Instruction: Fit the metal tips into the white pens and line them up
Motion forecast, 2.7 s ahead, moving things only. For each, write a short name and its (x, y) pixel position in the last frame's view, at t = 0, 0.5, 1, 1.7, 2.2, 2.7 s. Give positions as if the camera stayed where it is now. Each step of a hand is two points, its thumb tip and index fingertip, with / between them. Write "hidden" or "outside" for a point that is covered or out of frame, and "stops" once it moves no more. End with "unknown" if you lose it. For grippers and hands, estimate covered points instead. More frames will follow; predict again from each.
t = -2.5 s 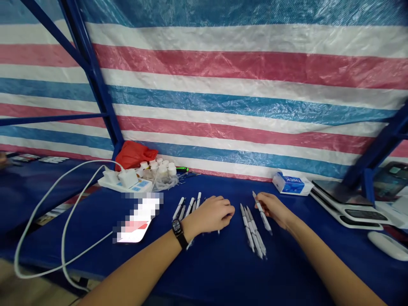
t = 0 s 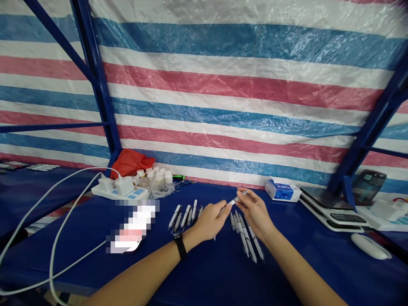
white pen: (233, 202) (228, 203) (226, 203) (220, 199) (222, 206) (218, 220)
grey pen tip with refill: hidden hidden hidden (247, 190) (247, 191) (228, 210)
left hand: (230, 204)/(222, 216) (231, 205)/(220, 216) (228, 203)/(226, 212) (219, 201)/(222, 201) (223, 208)/(226, 207) (221, 209)/(222, 211)
right hand: (238, 192)/(238, 189) (235, 195)/(237, 188) (236, 195)/(237, 190) (250, 185)/(254, 190) (246, 186)/(250, 192) (224, 214)/(227, 216)

